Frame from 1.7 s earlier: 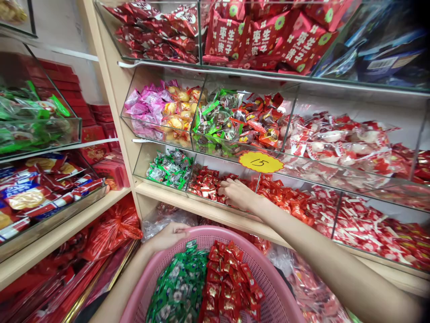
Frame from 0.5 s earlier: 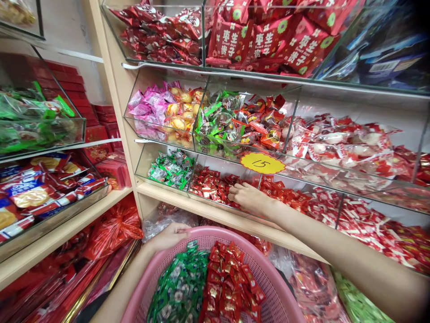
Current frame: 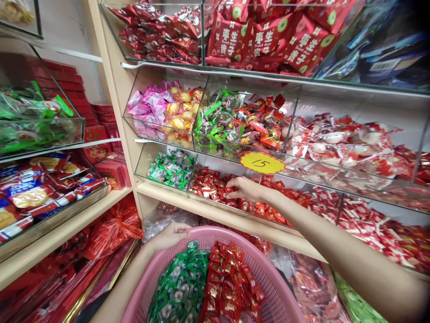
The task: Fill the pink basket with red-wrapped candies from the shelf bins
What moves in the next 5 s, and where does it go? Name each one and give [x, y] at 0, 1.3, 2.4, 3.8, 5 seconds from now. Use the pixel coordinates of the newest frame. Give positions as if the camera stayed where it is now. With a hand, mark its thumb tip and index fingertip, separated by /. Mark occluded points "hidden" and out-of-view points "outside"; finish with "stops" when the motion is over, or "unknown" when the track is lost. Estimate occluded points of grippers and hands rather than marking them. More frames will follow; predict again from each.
pink plastic basket: [212, 289] [212, 289] [212, 293] [210, 298] [210, 299]
handful of red-wrapped candies: hidden [224, 192] [224, 193] [250, 268] [248, 268]
right hand: [226, 197]/[231, 196] [222, 195]/[217, 192] [225, 199]/[223, 195] [257, 270]/[252, 257] [251, 262]/[254, 257]

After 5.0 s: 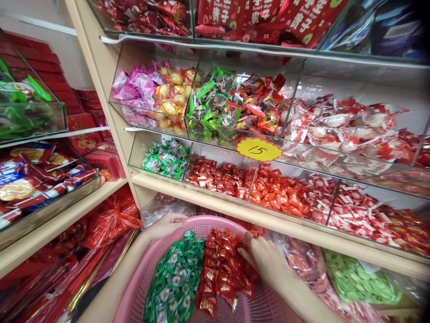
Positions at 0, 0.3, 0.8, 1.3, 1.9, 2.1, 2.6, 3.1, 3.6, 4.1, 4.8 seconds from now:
pink plastic basket: [206, 281] [207, 281] [206, 278] [207, 276] [208, 274] stops
right hand: [245, 247]/[248, 242] [237, 202]/[238, 202] [238, 186]/[235, 191] [240, 189]/[235, 190] [241, 193]/[237, 188] [230, 185]/[232, 180] [220, 187]/[214, 178] [221, 188]/[216, 184] [236, 189]/[228, 189] [229, 190]/[225, 186] [229, 182]/[229, 180]

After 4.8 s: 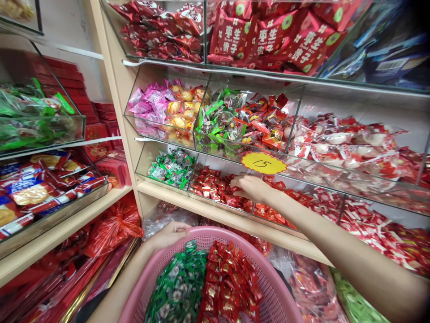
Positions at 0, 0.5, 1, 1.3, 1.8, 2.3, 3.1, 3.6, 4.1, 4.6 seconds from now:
pink plastic basket: [210, 289] [210, 289] [210, 289] [210, 290] [211, 291] [210, 295] [210, 297] [212, 307] stops
handful of red-wrapped candies: hidden hidden hidden hidden [232, 196] [232, 197] [234, 192] [252, 269] [242, 276] [242, 273]
right hand: [234, 193]/[234, 191] [238, 195]/[229, 185] [237, 200]/[228, 199] [234, 200]/[231, 199] [234, 204]/[231, 198] [233, 204]/[232, 200] [231, 198]/[231, 194] [253, 279]/[253, 274] [249, 289]/[240, 278] unknown

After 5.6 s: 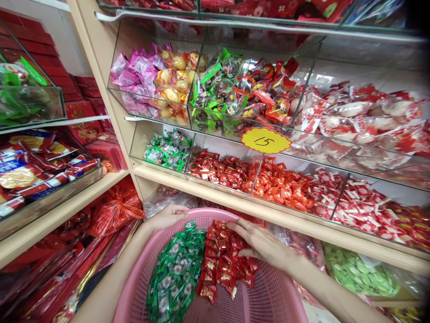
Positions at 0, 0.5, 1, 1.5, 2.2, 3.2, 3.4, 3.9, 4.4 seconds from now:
pink plastic basket: [209, 276] [207, 273] [207, 268] [208, 264] [208, 262] [209, 271] [208, 272] [210, 278] [210, 285]
handful of red-wrapped candies: hidden hidden hidden hidden [223, 172] [216, 174] [217, 173] [230, 198] [234, 230]
right hand: [241, 255]/[229, 225] [236, 227]/[228, 207] [219, 165]/[219, 161] [220, 166]/[222, 163] [219, 173]/[222, 166] [210, 179]/[214, 171] [215, 178]/[216, 171] [227, 206]/[220, 188] unknown

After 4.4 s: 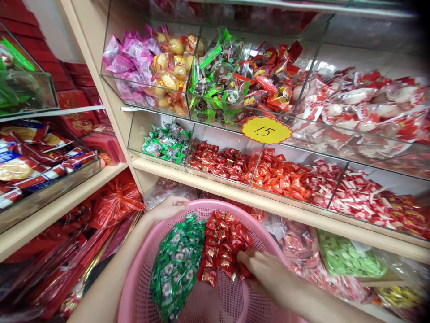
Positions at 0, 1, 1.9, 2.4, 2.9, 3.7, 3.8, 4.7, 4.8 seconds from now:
pink plastic basket: [211, 270] [210, 271] [210, 268] [210, 260] [211, 257] stops
handful of red-wrapped candies: [233, 219] [240, 272] stops

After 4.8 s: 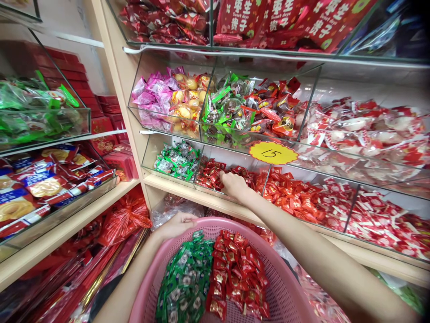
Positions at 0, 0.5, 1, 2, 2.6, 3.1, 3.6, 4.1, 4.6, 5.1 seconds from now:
right hand: [225, 188]/[222, 178] [223, 189]/[223, 180] [221, 190]/[220, 180] [219, 184]/[210, 173] [220, 189]/[217, 174] [222, 186]/[224, 180] [222, 189]/[217, 182] [222, 186]/[217, 184] [222, 180]/[219, 177] [222, 181]/[215, 179]

